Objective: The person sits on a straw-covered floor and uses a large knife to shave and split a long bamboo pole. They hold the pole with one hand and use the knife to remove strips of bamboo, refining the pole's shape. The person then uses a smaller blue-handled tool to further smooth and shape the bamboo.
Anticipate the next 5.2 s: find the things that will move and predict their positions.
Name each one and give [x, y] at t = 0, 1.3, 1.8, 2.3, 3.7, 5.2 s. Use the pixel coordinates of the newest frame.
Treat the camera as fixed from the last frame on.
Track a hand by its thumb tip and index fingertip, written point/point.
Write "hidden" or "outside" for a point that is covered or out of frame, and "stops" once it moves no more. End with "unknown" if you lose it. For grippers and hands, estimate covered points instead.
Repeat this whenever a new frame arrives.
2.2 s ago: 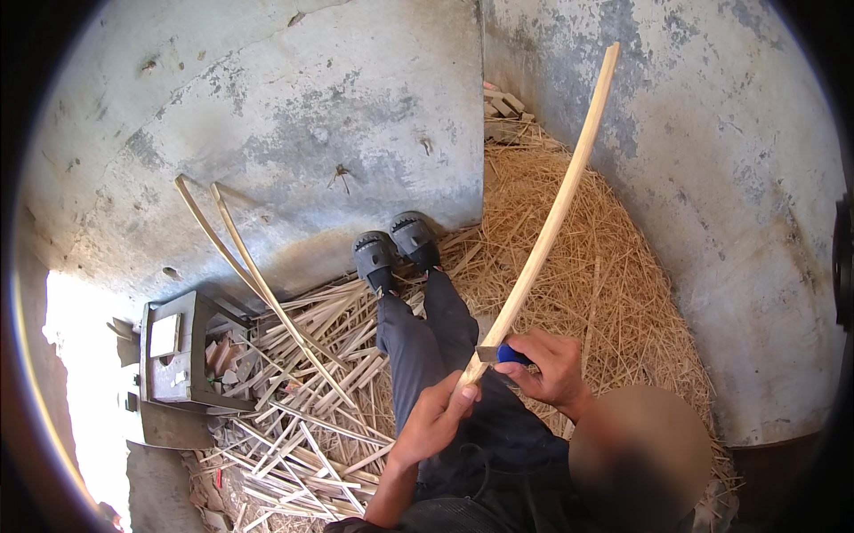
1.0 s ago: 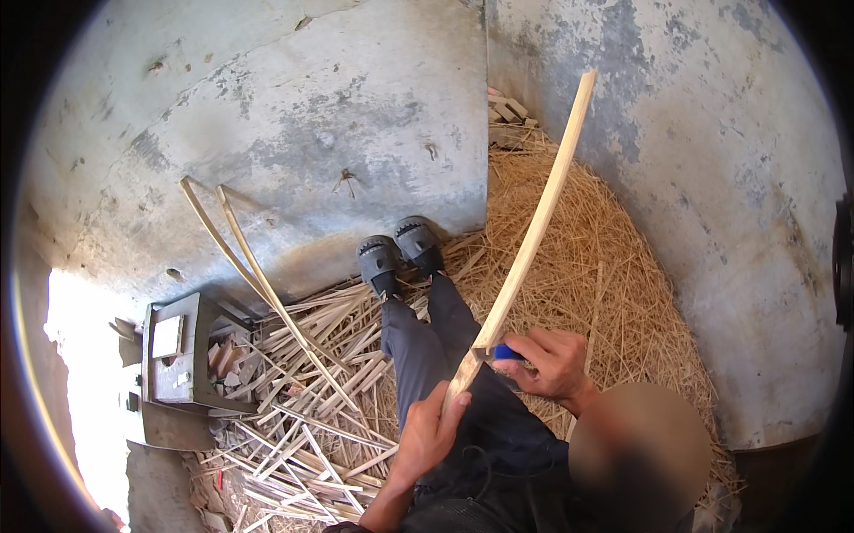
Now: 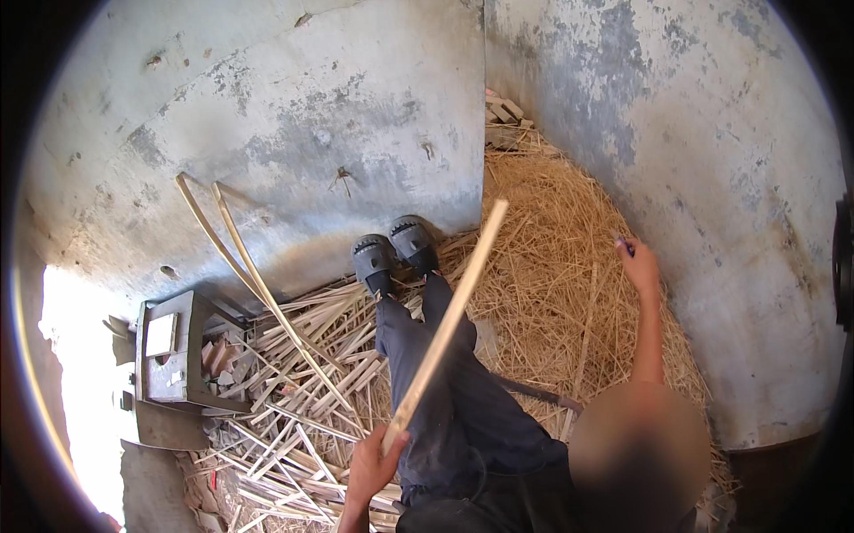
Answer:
long split bamboo strip: [448, 325] [527, 253] [528, 259] [516, 259] [516, 260] [482, 332]
blue-handled utility knife: [626, 247] [499, 359] [557, 306] [513, 352] [501, 351] [599, 283]
left hand: [408, 435]/[397, 440] [476, 390]/[456, 390] [470, 404]/[451, 404] [460, 402]/[442, 410] [456, 399]/[443, 411] [431, 438]/[425, 441]
right hand: [620, 238]/[626, 241] [485, 371]/[501, 349] [547, 298]/[554, 291] [502, 362]/[511, 342] [489, 362]/[505, 342] [589, 286]/[598, 289]

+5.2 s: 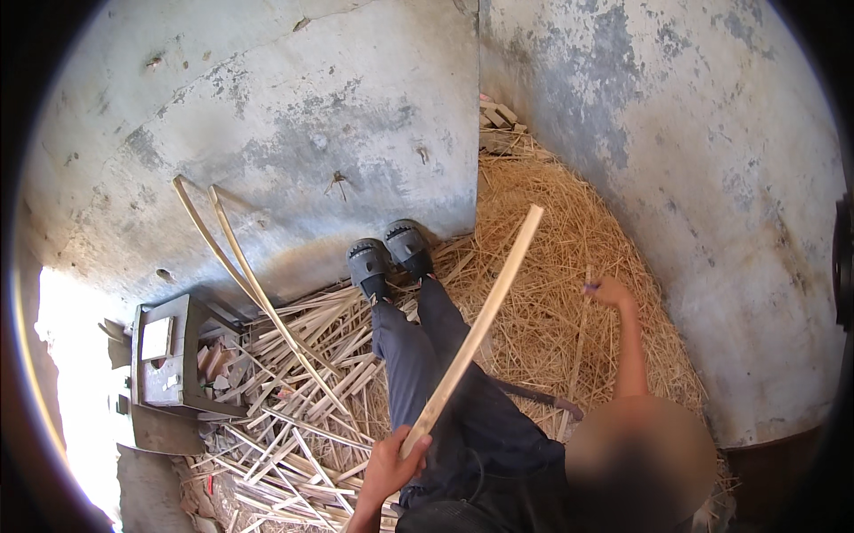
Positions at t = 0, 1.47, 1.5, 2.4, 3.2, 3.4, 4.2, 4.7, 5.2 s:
long split bamboo strip: [478, 333] [546, 247] [545, 244] [543, 230] [540, 233] [539, 237] [532, 252] [530, 250] [518, 266]
blue-handled utility knife: [592, 285] [550, 324] [546, 332] [502, 360] [516, 342] [516, 343] [509, 348] [518, 337] [525, 320]
left hand: [428, 439]/[422, 443] [481, 373]/[484, 390] [481, 372]/[484, 389] [481, 372]/[478, 379] [479, 368]/[473, 389] [478, 371]/[470, 393] [470, 383]/[462, 401] [466, 389]/[458, 406] [459, 399]/[452, 409]
right hand: [582, 288]/[591, 291] [535, 334]/[533, 320] [531, 341]/[531, 326] [489, 374]/[502, 350] [503, 354]/[516, 333] [504, 353]/[517, 331] [500, 360]/[518, 341] [505, 346]/[522, 330] [513, 327]/[528, 313]

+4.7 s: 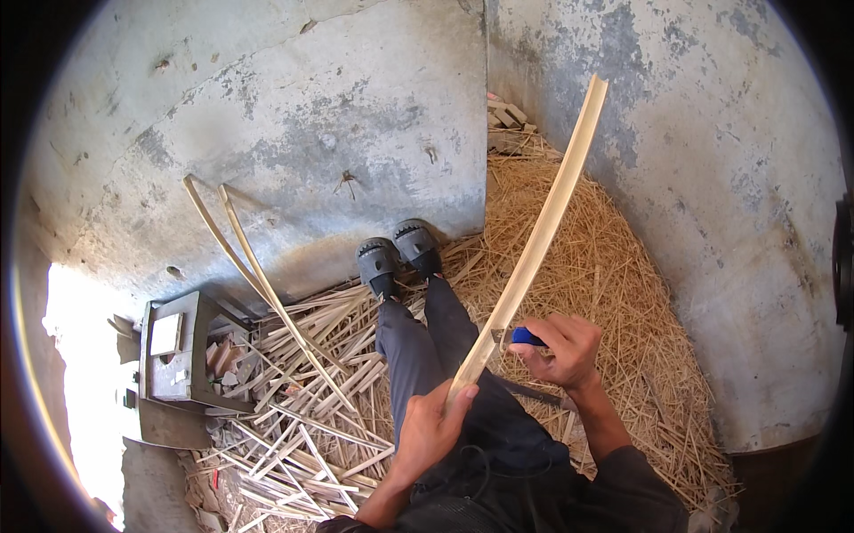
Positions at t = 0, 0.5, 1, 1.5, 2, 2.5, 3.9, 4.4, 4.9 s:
long split bamboo strip: [536, 249] [525, 265] [517, 300] [526, 344] [508, 304] [523, 335] [508, 315] [506, 314] [499, 310]
blue-handled utility knife: [523, 336] [530, 319] [573, 254] [630, 212] [572, 309] [560, 313] [522, 336] [519, 336] [513, 335]
left hand: [470, 387]/[463, 403] [463, 397]/[456, 406] [450, 421]/[442, 436] [440, 450]/[430, 462] [464, 412]/[455, 423] [485, 426]/[476, 391] outside outside outside
right hand: [510, 344]/[527, 328] [519, 326]/[534, 312] [563, 254]/[569, 247] [614, 203]/[615, 210] [571, 283]/[552, 287] [546, 301]/[542, 310] [500, 335]/[496, 338] [496, 336]/[494, 339] [489, 336]/[489, 340]

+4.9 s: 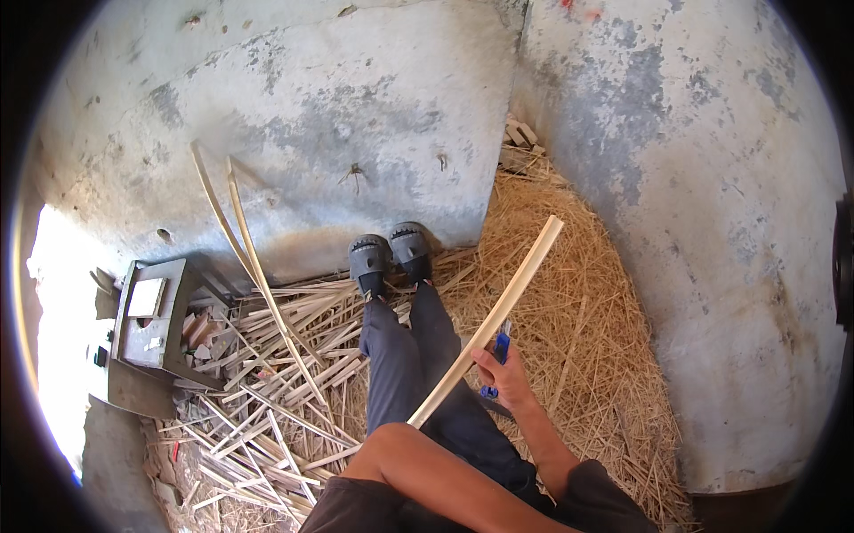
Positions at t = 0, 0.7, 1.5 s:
long split bamboo strip: [490, 326] [507, 339] [555, 270]
blue-handled utility knife: [499, 353] [546, 339] [536, 364]
left hand: outside [457, 407]/[435, 365] [477, 395]/[455, 362]
right hand: [476, 351]/[475, 355] [528, 321]/[525, 329] [528, 369]/[521, 351]

